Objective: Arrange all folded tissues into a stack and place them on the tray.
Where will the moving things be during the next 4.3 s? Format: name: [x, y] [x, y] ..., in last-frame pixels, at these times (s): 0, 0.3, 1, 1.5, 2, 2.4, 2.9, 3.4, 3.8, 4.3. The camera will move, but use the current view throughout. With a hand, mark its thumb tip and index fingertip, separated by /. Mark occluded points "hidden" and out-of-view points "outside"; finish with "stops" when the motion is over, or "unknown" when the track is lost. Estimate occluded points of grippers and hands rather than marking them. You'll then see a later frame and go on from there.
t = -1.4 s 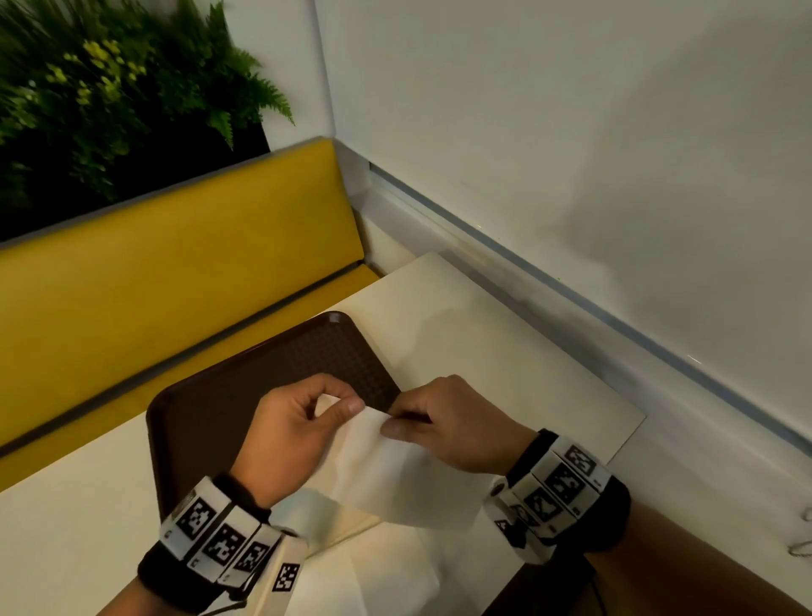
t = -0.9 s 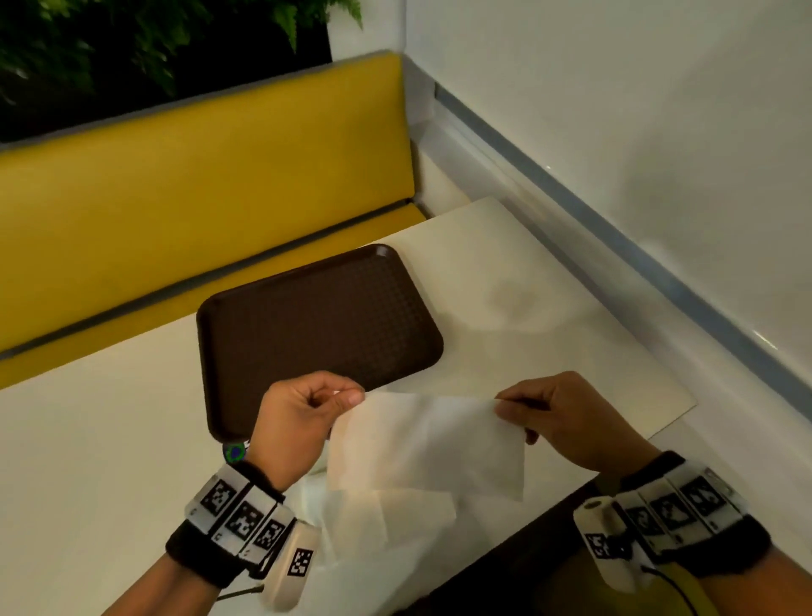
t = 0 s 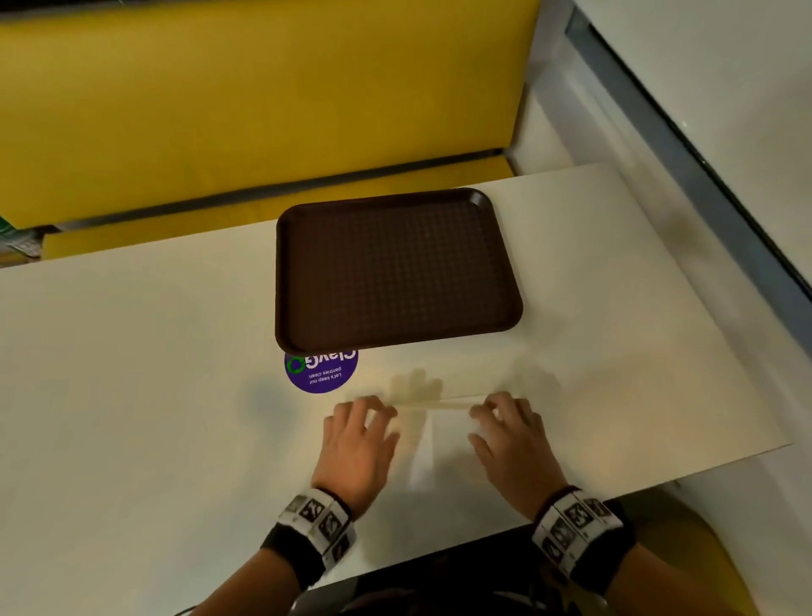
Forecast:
stack of white folded tissues: [434, 447] [434, 447] [429, 456] [428, 430] [428, 420] [435, 419] [461, 391] [433, 391] [434, 388] [438, 371]
left hand: [397, 440]/[393, 417] [403, 485]/[412, 452] [407, 455]/[406, 411] [378, 445]/[381, 418] [378, 435]/[372, 407] [394, 457]/[386, 395] [451, 409]/[446, 381] [419, 409]/[411, 371] [415, 407]/[414, 362] [415, 399]/[411, 356]
right hand: [474, 441]/[473, 418] [469, 474]/[456, 453] [457, 451]/[451, 416] [474, 440]/[471, 418] [475, 433]/[480, 414] [474, 427]/[477, 414] [477, 435]/[489, 351] [435, 403]/[440, 379] [438, 399]/[441, 374] [451, 412]/[455, 360]

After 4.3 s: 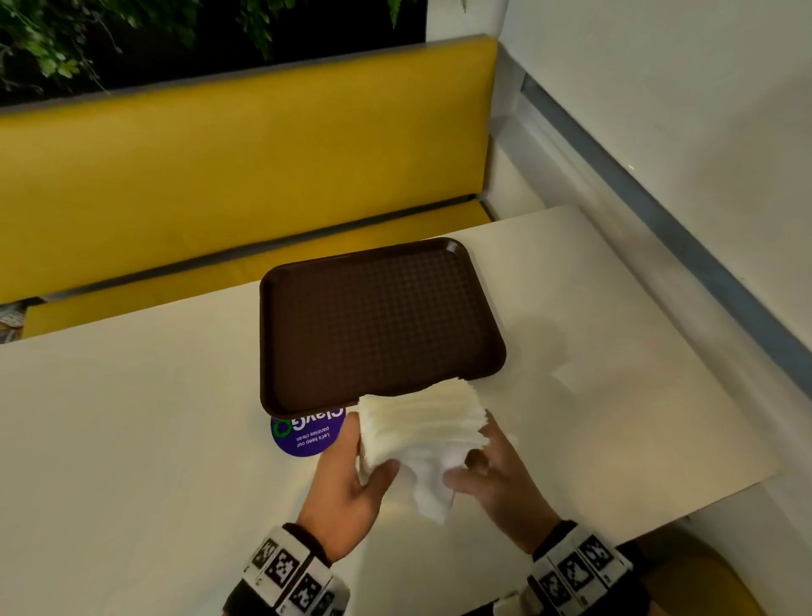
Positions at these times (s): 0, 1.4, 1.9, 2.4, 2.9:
stack of white folded tissues: [422, 429] [419, 454] [417, 443] [394, 364] [387, 354]
left hand: [400, 463]/[393, 417] [374, 475]/[368, 451] [374, 465]/[366, 438] [346, 375]/[344, 372] [343, 358]/[321, 339]
right hand: [438, 473]/[439, 416] [460, 464]/[464, 445] [467, 459]/[460, 438] [444, 358]/[445, 357] [434, 343]/[446, 311]

